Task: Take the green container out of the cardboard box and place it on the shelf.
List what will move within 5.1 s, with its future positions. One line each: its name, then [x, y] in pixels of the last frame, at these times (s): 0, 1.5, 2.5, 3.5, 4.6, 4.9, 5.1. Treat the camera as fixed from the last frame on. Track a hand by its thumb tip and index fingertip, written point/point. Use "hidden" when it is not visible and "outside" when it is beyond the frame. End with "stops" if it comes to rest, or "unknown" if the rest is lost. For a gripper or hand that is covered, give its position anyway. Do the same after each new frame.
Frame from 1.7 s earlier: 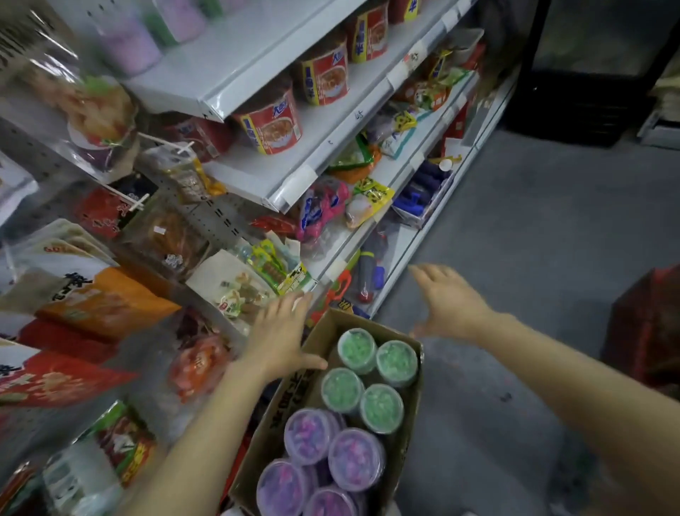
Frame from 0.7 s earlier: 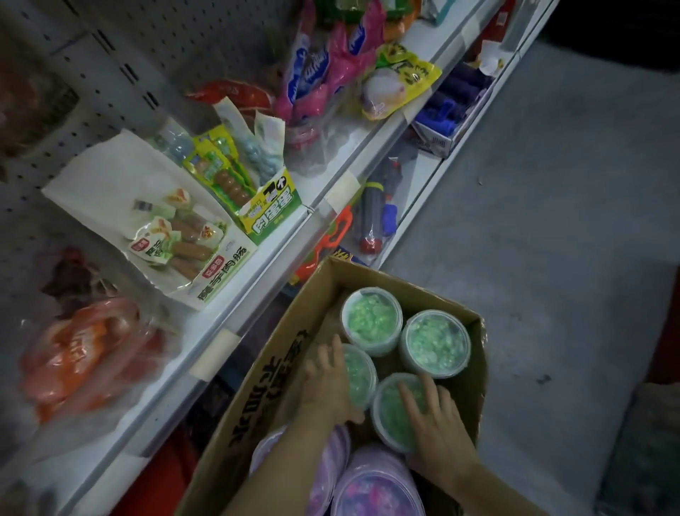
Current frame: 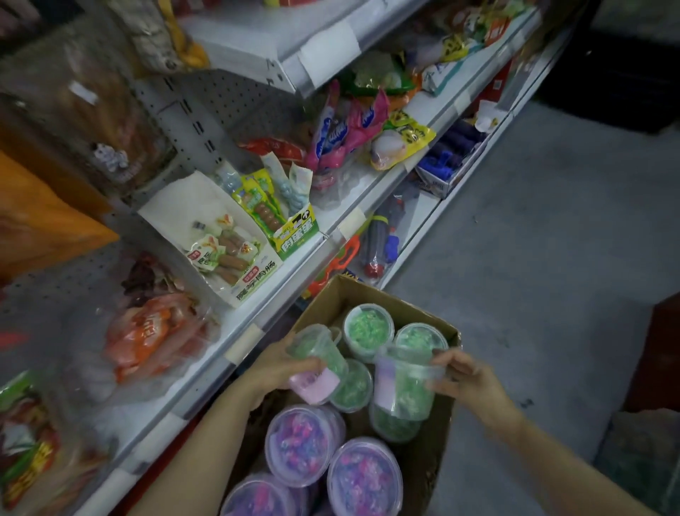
green container with pink label: [317, 364] hidden outside outside outside outside outside
green container with pink label: [405, 383] hidden outside outside outside outside outside

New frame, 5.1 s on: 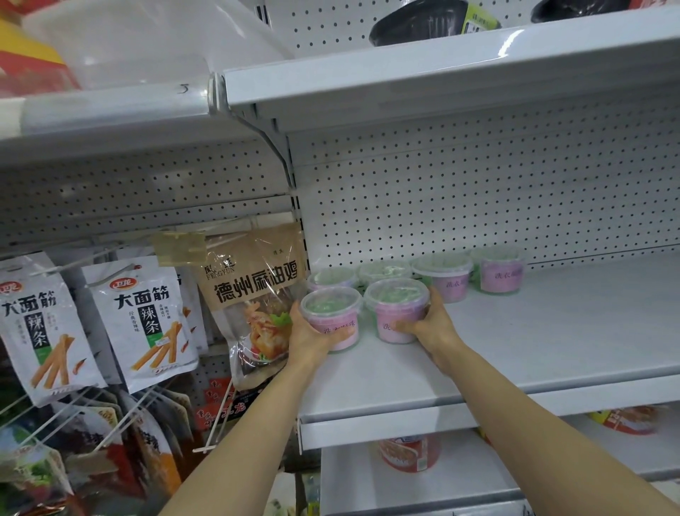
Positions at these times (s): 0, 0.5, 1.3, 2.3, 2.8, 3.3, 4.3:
left hand: [354, 333]/[313, 298] [353, 348]/[310, 283] [209, 411]/[208, 279] outside outside outside outside
right hand: [389, 330]/[409, 289] [396, 330]/[429, 275] [308, 410]/[350, 271] outside outside outside outside

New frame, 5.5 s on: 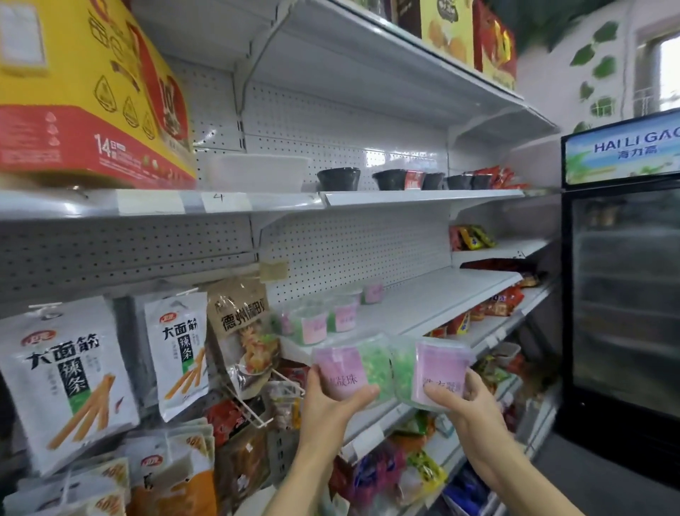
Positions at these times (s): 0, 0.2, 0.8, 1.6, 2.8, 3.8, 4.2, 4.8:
green container with pink label: [354, 370] [354, 341] [340, 311] [384, 302] [373, 301] stops
green container with pink label: [431, 373] [417, 341] [382, 311] [408, 298] [394, 295] stops
left hand: [384, 389]/[340, 355] [374, 358]/[345, 333] [361, 323]/[332, 311] [402, 310]/[376, 305] [379, 297]/[377, 293] [380, 300]/[376, 293] [381, 300]/[374, 295] [383, 305]/[367, 280]
right hand: [426, 396]/[433, 362] [413, 355]/[424, 333] [386, 320]/[387, 309] [413, 308]/[413, 297] [401, 298]/[394, 286] [395, 298]/[389, 287] [395, 297]/[389, 287] [404, 295]/[397, 273]

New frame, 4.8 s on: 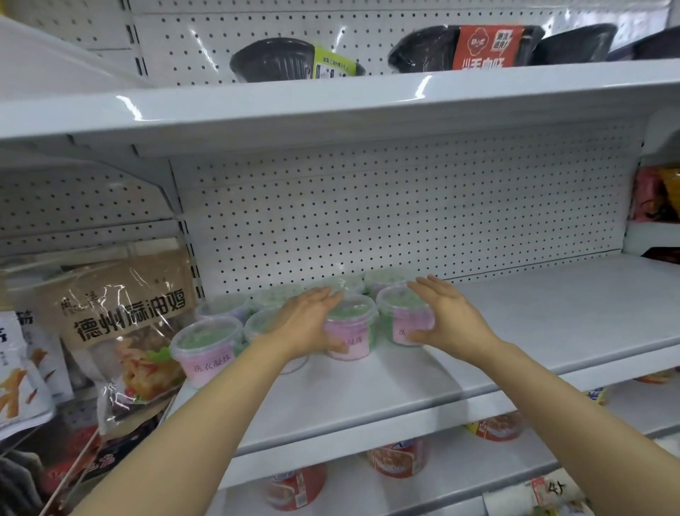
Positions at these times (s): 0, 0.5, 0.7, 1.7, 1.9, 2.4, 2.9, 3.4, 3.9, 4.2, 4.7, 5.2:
left hand: [349, 345]/[343, 286] [277, 384]/[279, 273] [201, 423]/[221, 290] unknown
right hand: [407, 334]/[410, 281] [377, 357]/[396, 267] [328, 410]/[368, 297] unknown

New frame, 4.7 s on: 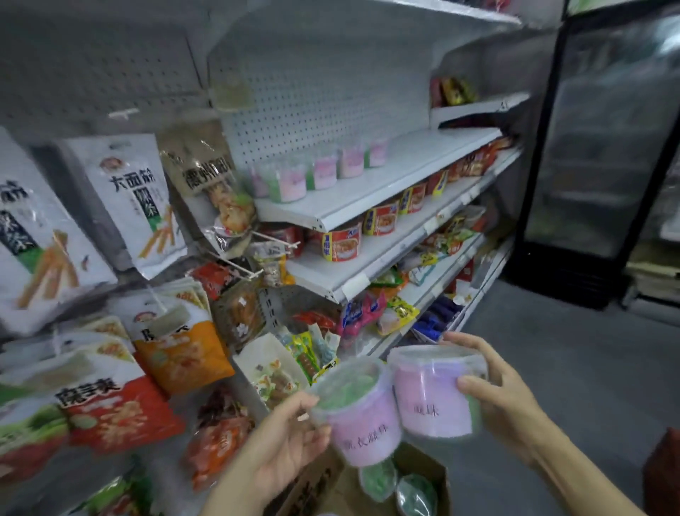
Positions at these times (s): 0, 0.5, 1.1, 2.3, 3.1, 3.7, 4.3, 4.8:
green container with pink label: [356, 410] [366, 408] [349, 258] [329, 146] [323, 182] stops
green container with pink label: [437, 390] [471, 374] [471, 241] [382, 137] [357, 170] [352, 174] stops
left hand: [323, 407]/[336, 404] [353, 479]/[353, 410] [353, 260]/[336, 241] [343, 136]/[310, 147] [340, 178]/[298, 182] [339, 187]/[301, 186] [340, 190]/[301, 191] [334, 191]/[303, 188]
right hand: [454, 393]/[439, 344] [514, 405]/[462, 316] [519, 244]/[479, 217] [401, 132]/[379, 124] [375, 169]/[351, 158] [369, 177]/[347, 161] [364, 181]/[347, 159] [371, 174]/[346, 158]

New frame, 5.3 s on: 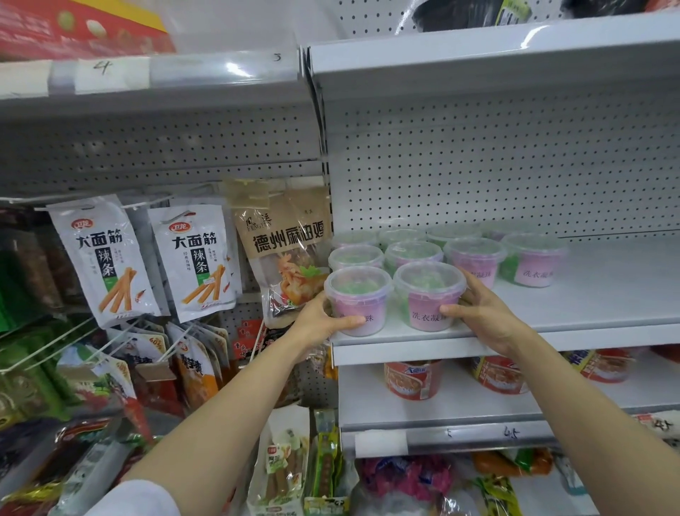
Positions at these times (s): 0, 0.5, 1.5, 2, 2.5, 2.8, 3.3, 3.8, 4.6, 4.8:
left hand: [364, 318]/[349, 289] [363, 319]/[348, 291] [306, 319]/[309, 212] [147, 377]/[195, 226] outside/[121, 453] outside outside outside outside outside
right hand: [439, 317]/[440, 270] [433, 320]/[442, 271] [379, 328]/[415, 223] [218, 397]/[301, 242] outside outside outside outside outside outside

